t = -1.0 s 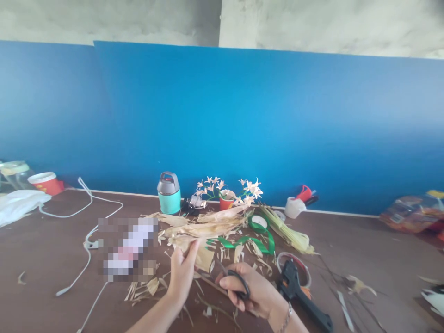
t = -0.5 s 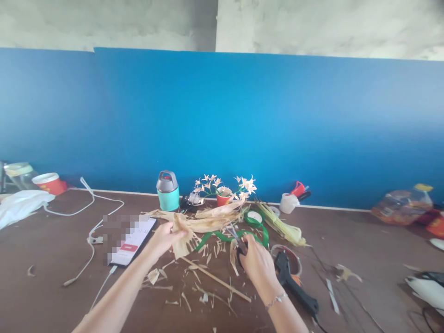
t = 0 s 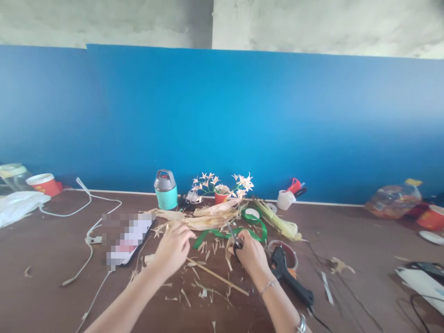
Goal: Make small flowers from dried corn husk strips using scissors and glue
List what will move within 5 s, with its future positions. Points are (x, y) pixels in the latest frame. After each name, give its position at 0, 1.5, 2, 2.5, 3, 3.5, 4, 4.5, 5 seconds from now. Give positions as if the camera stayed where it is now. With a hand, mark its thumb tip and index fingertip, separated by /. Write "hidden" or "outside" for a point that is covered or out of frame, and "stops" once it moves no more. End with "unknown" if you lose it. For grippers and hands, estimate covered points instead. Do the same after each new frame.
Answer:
black-handled scissors: (235, 240) (233, 257) stops
thin wooden stick: (217, 276) (224, 254) (231, 244) (228, 242) (221, 245) (225, 247) (229, 248) (226, 248) (210, 261)
small corn husk petal: hidden hidden hidden hidden (206, 251) (207, 254) (209, 251) (206, 246) (200, 240)
left hand: (184, 240)/(195, 241) (198, 250)/(201, 249) (194, 249)/(198, 241) (196, 249)/(199, 253) (206, 250)/(205, 255) (206, 254)/(203, 245) (197, 254)/(204, 249) (196, 249)/(200, 252) (196, 244)/(200, 247)
right hand: (233, 249)/(238, 240) (236, 253)/(231, 254) (240, 248)/(234, 248) (235, 248)/(229, 248) (210, 252)/(209, 246) (211, 251)/(213, 256) (214, 249)/(219, 257) (218, 241)/(210, 248) (206, 258)/(200, 242)

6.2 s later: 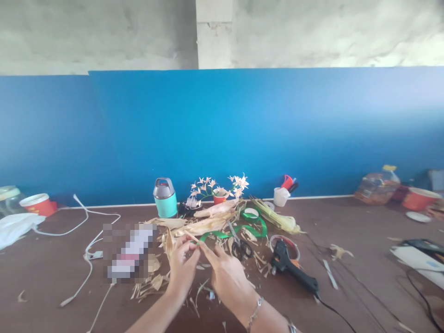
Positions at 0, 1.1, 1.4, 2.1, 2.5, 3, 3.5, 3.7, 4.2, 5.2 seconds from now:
thin wooden stick: (212, 255) (222, 257) (219, 258) (215, 256) (223, 254) (217, 255) (214, 254) (214, 254) (220, 258) (232, 242)
small corn husk petal: (198, 243) (201, 243) (200, 245) (198, 245) (201, 240) (197, 243) (195, 244) (195, 243) (195, 240) (211, 265)
left hand: (199, 246)/(201, 254) (202, 248)/(205, 245) (204, 248)/(208, 255) (201, 249)/(205, 259) (200, 245)/(205, 253) (202, 247)/(206, 257) (200, 247)/(201, 260) (199, 248)/(200, 260) (199, 244)/(203, 251) (201, 249)/(200, 263)
right hand: (219, 271)/(200, 242) (215, 252)/(207, 238) (215, 258)/(206, 240) (217, 263)/(200, 245) (220, 249)/(215, 230) (217, 261)/(202, 245) (224, 268)/(202, 243) (223, 271)/(201, 244) (215, 255)/(212, 235) (233, 246)/(221, 225)

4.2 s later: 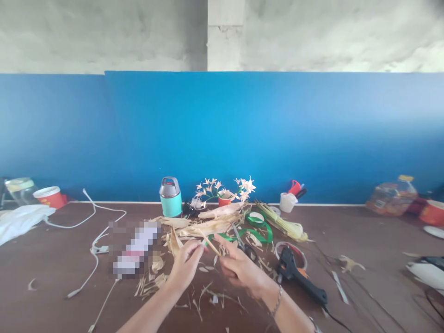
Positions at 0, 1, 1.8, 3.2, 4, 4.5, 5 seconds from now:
thin wooden stick: (225, 262) (236, 245) (233, 256) (228, 255) (233, 256) stops
small corn husk petal: (205, 242) (221, 269) stops
left hand: (203, 245)/(207, 253) (205, 251)/(204, 265) (213, 265)/(213, 268) (210, 259)/(213, 262) (209, 257)/(213, 258) (207, 256)/(211, 258) (205, 257)/(210, 254)
right hand: (220, 259)/(216, 237) (237, 250)/(226, 228) (229, 255)/(224, 255) (222, 258)/(218, 258) (223, 252)/(224, 259) (221, 252)/(224, 259) (219, 250)/(222, 256)

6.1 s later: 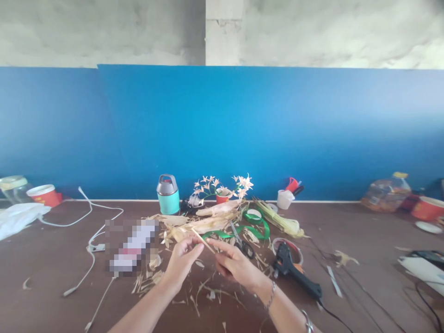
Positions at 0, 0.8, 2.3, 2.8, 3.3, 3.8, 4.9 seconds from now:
thin wooden stick: (220, 258) (218, 259) (215, 257) (216, 256) (216, 256) (227, 253) (224, 255)
left hand: (203, 244)/(205, 247) (201, 245)/(201, 255) (200, 246)/(199, 256) (200, 247)/(199, 257) (199, 247)/(199, 258) (200, 242)/(200, 253) (200, 244)/(200, 253)
right hand: (212, 255)/(206, 241) (212, 255)/(203, 243) (221, 267)/(203, 241) (222, 269)/(202, 240) (225, 267)/(204, 240) (226, 258)/(213, 233) (231, 264)/(212, 236)

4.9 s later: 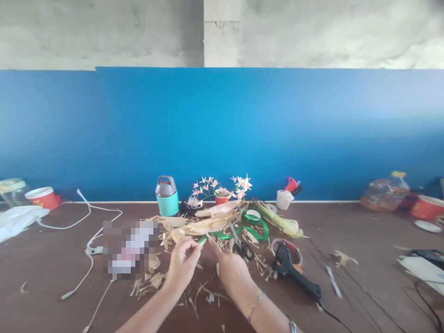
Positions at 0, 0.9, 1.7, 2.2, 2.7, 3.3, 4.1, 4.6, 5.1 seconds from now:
thin wooden stick: (223, 256) (229, 251) (226, 254) (220, 260) (223, 256) (216, 263) (213, 258) (214, 258) (218, 260)
small corn husk petal: hidden hidden hidden (208, 256) (210, 257) (204, 243) (198, 244) (198, 243) (202, 239)
left hand: (199, 245)/(199, 255) (197, 251)/(201, 254) (196, 260)/(197, 264) (206, 255)/(211, 258) (204, 258)/(206, 264) (202, 245)/(203, 251) (198, 248)/(197, 258) (198, 248)/(198, 258) (198, 244)/(200, 249)
right hand: (230, 265)/(211, 238) (231, 253)/(218, 232) (220, 252)/(218, 238) (216, 259)/(215, 267) (216, 257)/(214, 262) (211, 257)/(206, 241) (220, 270)/(200, 242) (221, 271)/(201, 241) (212, 252)/(209, 235)

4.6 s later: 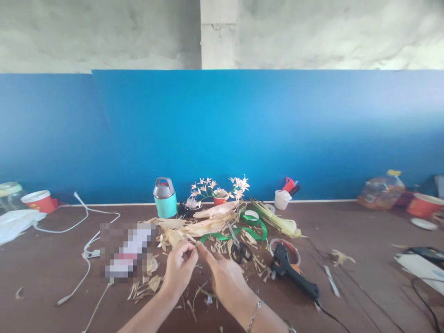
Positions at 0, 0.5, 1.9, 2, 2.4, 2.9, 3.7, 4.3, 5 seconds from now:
left hand: (196, 250)/(195, 260) (196, 245)/(198, 251) (198, 247)/(200, 253) (199, 248)/(201, 254) (198, 250)/(197, 261) (196, 245)/(198, 251) (197, 249)/(198, 258) stops
right hand: (219, 272)/(198, 243) (210, 253)/(207, 237) (214, 250)/(212, 232) (209, 258)/(205, 239) (213, 262)/(200, 245) (210, 256)/(205, 241) (219, 271)/(200, 243) (222, 272)/(199, 245) (228, 266)/(210, 241)

